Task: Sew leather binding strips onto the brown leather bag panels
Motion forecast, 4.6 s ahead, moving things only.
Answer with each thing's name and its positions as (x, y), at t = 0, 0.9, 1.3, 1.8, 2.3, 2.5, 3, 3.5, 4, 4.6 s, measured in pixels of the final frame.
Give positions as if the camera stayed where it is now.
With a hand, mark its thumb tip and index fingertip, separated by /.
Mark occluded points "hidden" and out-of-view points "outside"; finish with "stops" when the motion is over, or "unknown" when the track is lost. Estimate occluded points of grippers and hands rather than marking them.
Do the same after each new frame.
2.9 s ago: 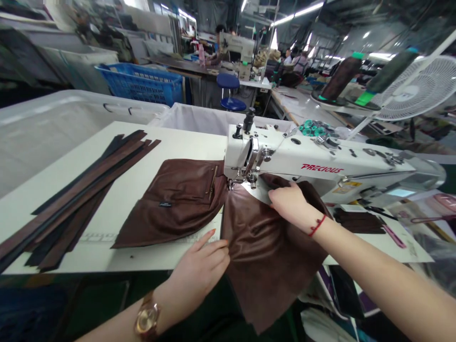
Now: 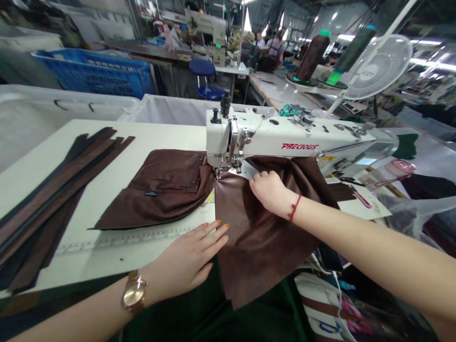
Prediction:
brown leather bag panel with zip pocket: (227, 201) (229, 199) (231, 198) (230, 200) (230, 199) (231, 199) (227, 196) (225, 193) (224, 189) (222, 180)
left hand: (209, 261)/(229, 240) (216, 242)/(219, 240) (202, 236)/(219, 229) (212, 225)/(219, 221) (213, 233)/(223, 227) (216, 246)/(226, 233) (215, 223)/(222, 208) (216, 221)/(223, 209) (216, 210)/(221, 198) (214, 192)/(218, 183)
right hand: (249, 191)/(244, 187) (227, 237)/(223, 212) (229, 245)/(224, 220) (227, 246)/(226, 223) (227, 246)/(224, 221) (229, 246)/(225, 222) (228, 244)/(224, 219) (228, 242)/(223, 218) (226, 228)/(221, 207) (223, 208)/(220, 191)

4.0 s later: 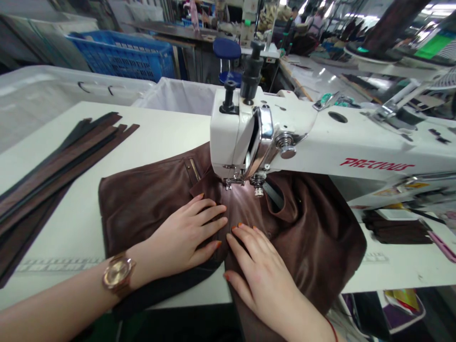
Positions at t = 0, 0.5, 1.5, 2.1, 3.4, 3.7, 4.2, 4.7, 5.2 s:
brown leather bag panel with zip pocket: (234, 209) (233, 195) (232, 196) (214, 208) stops
left hand: (218, 241)/(229, 222) (219, 212)/(227, 198) unknown
right hand: (230, 271)/(227, 237) (229, 237)/(228, 211) (299, 244)/(271, 226) (269, 278)/(254, 260) (247, 296)/(234, 275) (236, 317)/(232, 281) (235, 318)/(232, 277) stops

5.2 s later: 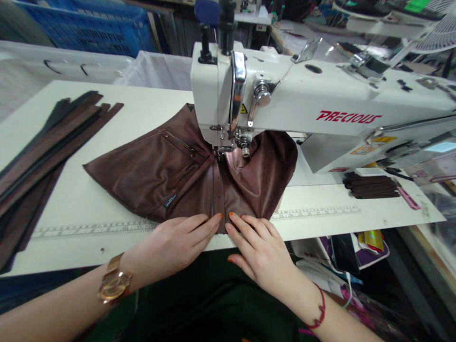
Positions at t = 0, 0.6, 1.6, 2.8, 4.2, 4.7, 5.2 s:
brown leather bag panel with zip pocket: (207, 175) (206, 173) (202, 160) (181, 130) hidden hidden hidden
left hand: (199, 236)/(220, 225) (211, 240)/(226, 227) (209, 201)/(222, 190) (208, 167)/(218, 160) unknown
right hand: (229, 256)/(227, 227) (226, 264)/(224, 231) (223, 216)/(223, 192) (222, 175)/(225, 165) (285, 198)/(278, 189) (400, 198)/(391, 194) (361, 220)/(350, 218)

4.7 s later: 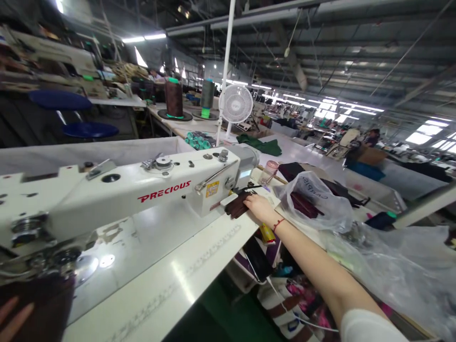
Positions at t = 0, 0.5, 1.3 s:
short brown leather strip: hidden (191, 251) outside
right hand: (248, 205)/(245, 204) (215, 246)/(209, 249) outside

